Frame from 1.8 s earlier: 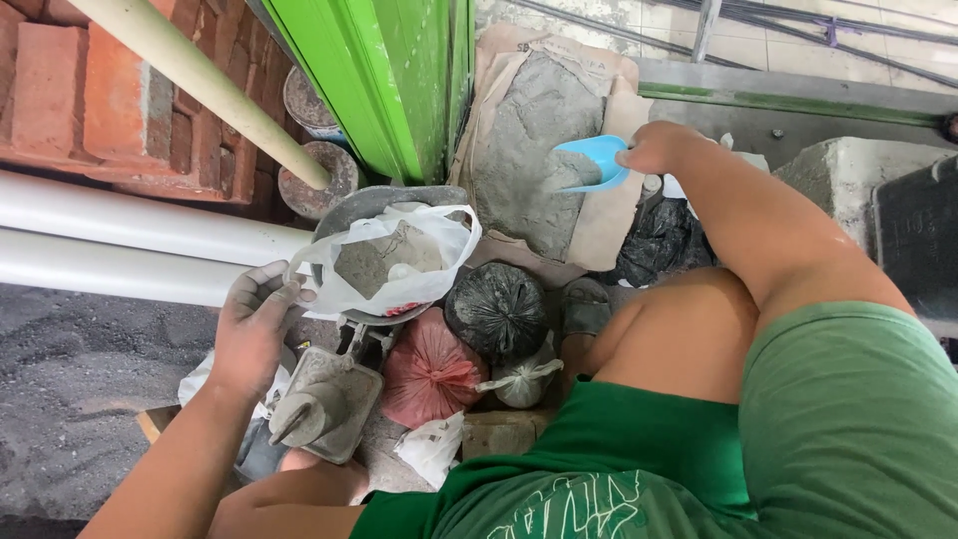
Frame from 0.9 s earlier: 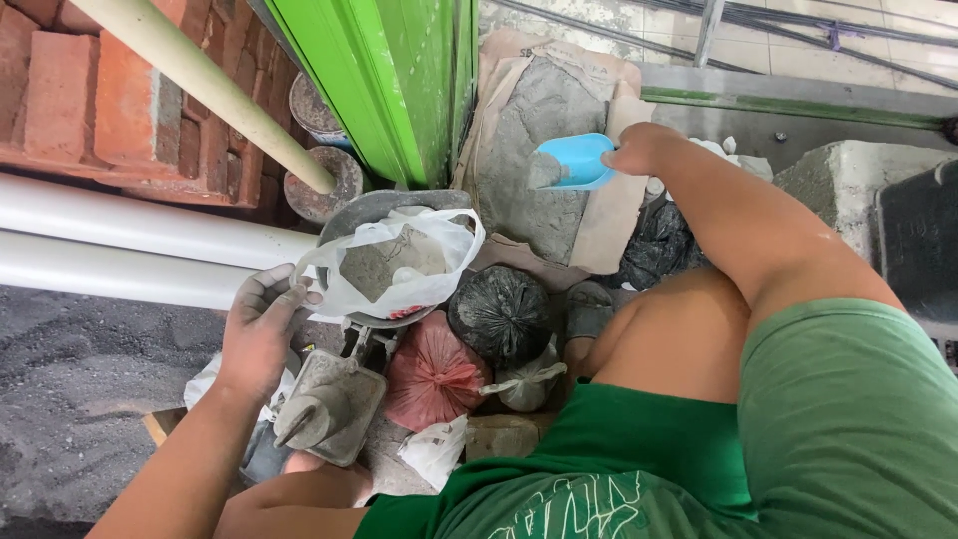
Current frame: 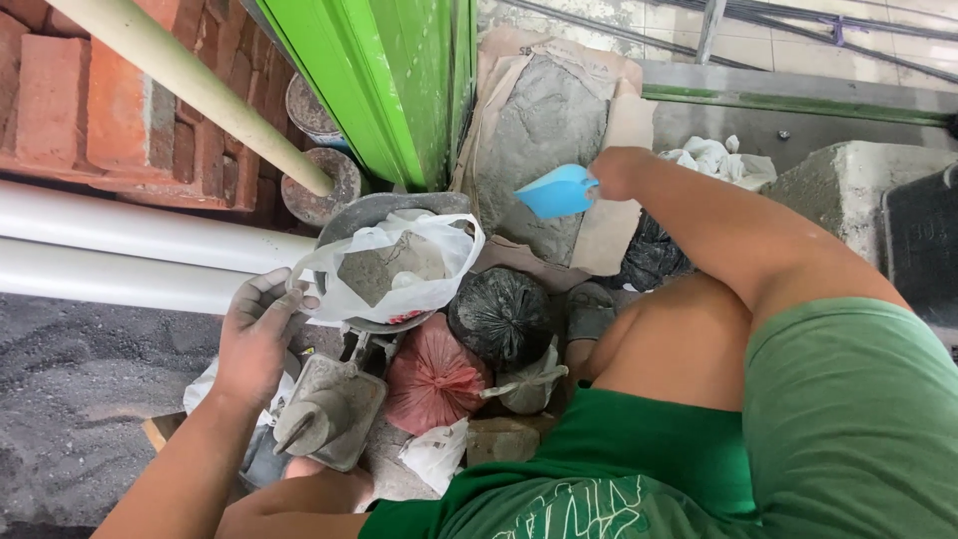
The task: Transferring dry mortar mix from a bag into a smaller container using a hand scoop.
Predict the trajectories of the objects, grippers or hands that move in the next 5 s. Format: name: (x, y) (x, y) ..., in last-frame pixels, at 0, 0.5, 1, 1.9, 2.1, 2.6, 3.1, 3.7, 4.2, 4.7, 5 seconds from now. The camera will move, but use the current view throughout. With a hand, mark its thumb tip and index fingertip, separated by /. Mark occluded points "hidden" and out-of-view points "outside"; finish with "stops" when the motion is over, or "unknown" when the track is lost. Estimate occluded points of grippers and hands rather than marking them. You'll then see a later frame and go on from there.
blue plastic hand scoop: (558, 192) (569, 138) (534, 175) (502, 117) (486, 124) (590, 135) (433, 138) (375, 87) (352, 121) (382, 259) (416, 296)
white plastic bag with red print, holding mortar: (394, 269) (393, 269) (392, 268) (395, 275) (390, 281) (386, 295) (392, 297) (374, 285) (377, 287) (366, 305) (370, 305)
left hand: (297, 291)/(289, 272) (298, 291)/(290, 272) (297, 292)/(290, 273) (318, 290)/(309, 263) (313, 284)/(307, 262) (309, 304)/(309, 289) (313, 300)/(311, 289) (276, 285)/(268, 269) (309, 301)/(296, 276) (247, 299)/(284, 277) (264, 292)/(290, 274)
right hand: (595, 188)/(606, 182) (611, 159)/(616, 160) (579, 181)/(585, 179) (556, 166)/(572, 152) (530, 184)/(556, 180) (636, 152)/(656, 170) (466, 222)/(502, 194) (417, 189)/(425, 190) (418, 200)/(455, 192) (469, 265)/(488, 266) (481, 277)/(499, 291)

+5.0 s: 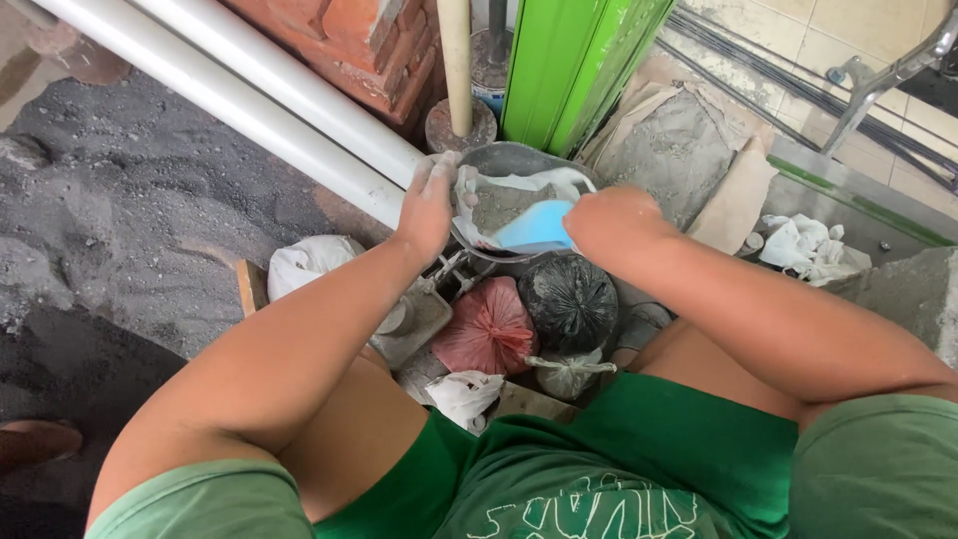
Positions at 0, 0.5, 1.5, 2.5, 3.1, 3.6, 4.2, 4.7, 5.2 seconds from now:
blue plastic hand scoop: (536, 228) (520, 188) (543, 179) (538, 208) (532, 212) (523, 215) (521, 211) (517, 203) (515, 214)
left hand: (448, 156)/(457, 159) (469, 160)/(479, 168) (484, 177)/(491, 180) (480, 173)/(488, 176) (483, 168)/(494, 173) (491, 171)/(503, 174) (485, 181)/(496, 185) (480, 178)/(493, 181) (481, 175)/(495, 176)
right hand: (599, 233)/(612, 249) (570, 218)/(575, 219) (579, 209)/(592, 216) (554, 213)/(574, 216) (540, 218)/(556, 231) (539, 218)/(553, 231) (534, 215)/(550, 218) (537, 208)/(560, 215) (538, 216)/(553, 229)

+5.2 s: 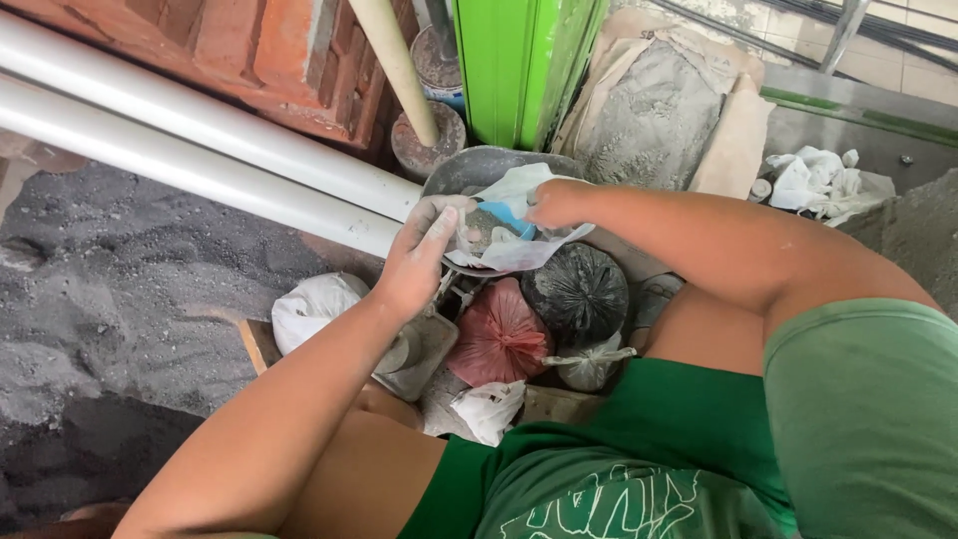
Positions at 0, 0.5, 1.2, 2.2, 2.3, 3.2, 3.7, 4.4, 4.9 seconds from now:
blue plastic hand scoop: (501, 220) (500, 216) (518, 202) (662, 154) (688, 148) (738, 141) (724, 130) (730, 140) (735, 150)
left hand: (449, 208)/(465, 202) (434, 206)/(455, 200) (423, 199)/(436, 198) (437, 227)/(419, 210) (420, 235)/(400, 216) (494, 354)/(466, 355) (491, 346)/(462, 349) stops
right hand: (526, 218)/(545, 227) (530, 216)/(546, 230) (579, 218)/(586, 221) (719, 157)/(740, 173) (748, 153)/(762, 172) (771, 151)/(794, 171) (758, 140)/(766, 163) (768, 150)/(791, 159) (766, 155)/(794, 164)

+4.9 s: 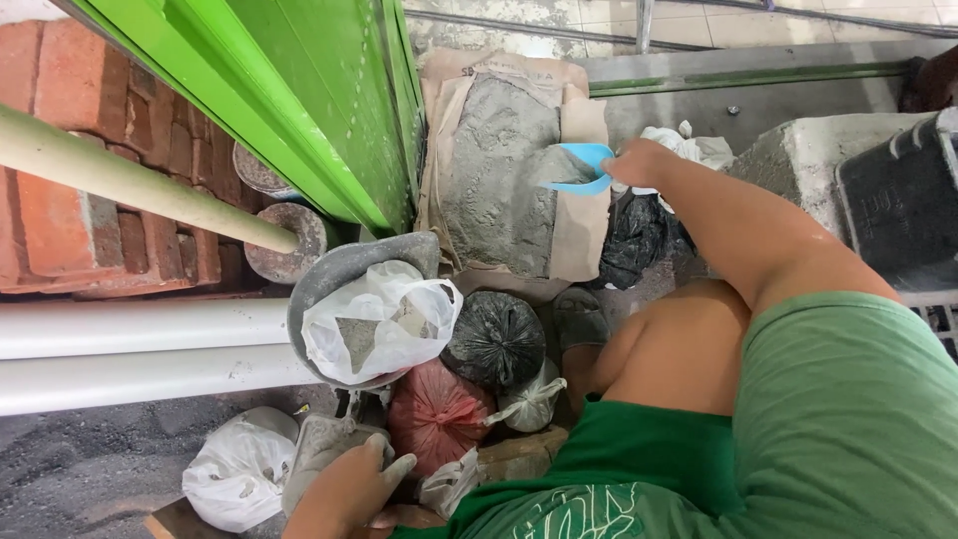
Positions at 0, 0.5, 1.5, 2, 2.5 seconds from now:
blue plastic hand scoop: (576, 168) (575, 181) (567, 164) (558, 138) (542, 120)
right hand: (604, 164)/(629, 168) (602, 173)/(619, 165) (592, 161)/(616, 165) (584, 139)/(606, 152) (568, 120)/(587, 135)

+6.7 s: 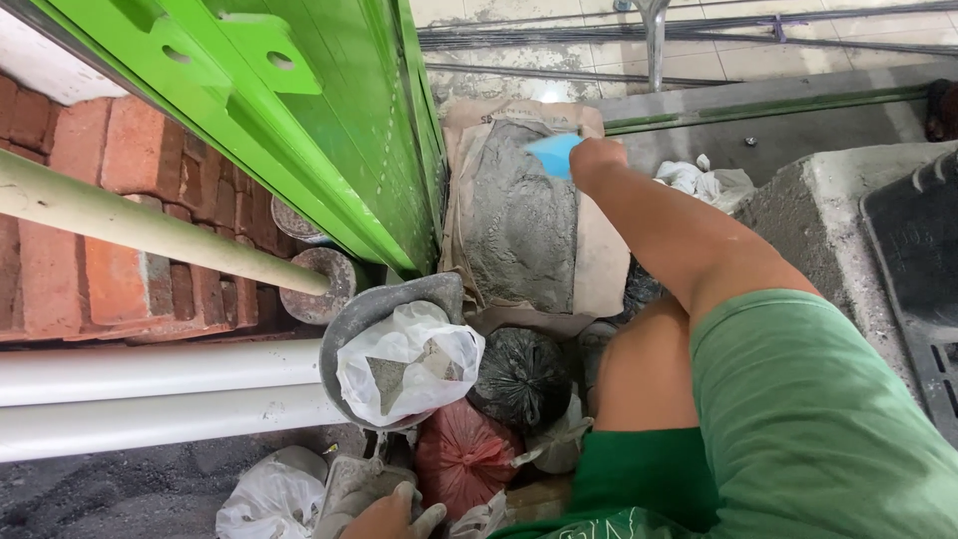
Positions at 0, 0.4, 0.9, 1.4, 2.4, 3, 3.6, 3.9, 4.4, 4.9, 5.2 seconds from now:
blue plastic hand scoop: (555, 154) (555, 172) (555, 225) (556, 277) (561, 242) (515, 253) (428, 361) (392, 368) (397, 349) (400, 347) (407, 345)
right hand: (598, 174)/(591, 182) (601, 184)/(594, 183) (589, 230)/(596, 218) (586, 270)/(585, 253) (616, 229)/(607, 235) (568, 253)/(603, 242) (488, 366)/(506, 373) (456, 347)/(472, 355) (466, 347)/(480, 353) stops

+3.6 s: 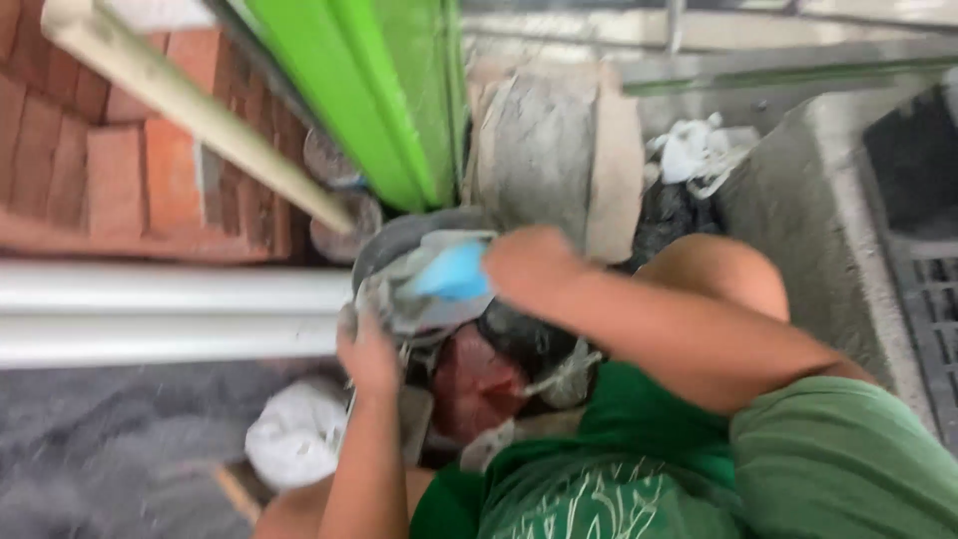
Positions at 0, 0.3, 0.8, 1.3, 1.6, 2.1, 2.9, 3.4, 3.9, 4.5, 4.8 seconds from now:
blue plastic hand scoop: (452, 273) (420, 278) (424, 263) (426, 268) (431, 268) (446, 279) (446, 282) (446, 288) (451, 293) stops
white plastic bag with red print, holding mortar: (422, 287) (438, 273) (431, 272) (419, 276) (420, 280) stops
left hand: (369, 293)/(356, 291) (382, 298)/(390, 288) (366, 294)/(387, 314) (369, 292)/(372, 276) (386, 300)/(392, 335) (399, 300)/(390, 346) (429, 301)/(408, 333) (448, 303)/(428, 335) (434, 291)/(423, 329) (423, 289)/(420, 321) (438, 287)/(432, 320)
right hand: (505, 278)/(521, 284) (477, 263)/(491, 270) (486, 265)/(498, 271) (477, 271)/(489, 273) (483, 275)/(494, 276) (462, 269)/(484, 281) (458, 274)/(475, 275) (455, 281)/(469, 279) (458, 285)/(476, 290) (469, 303)/(482, 295) (449, 297)/(472, 305)

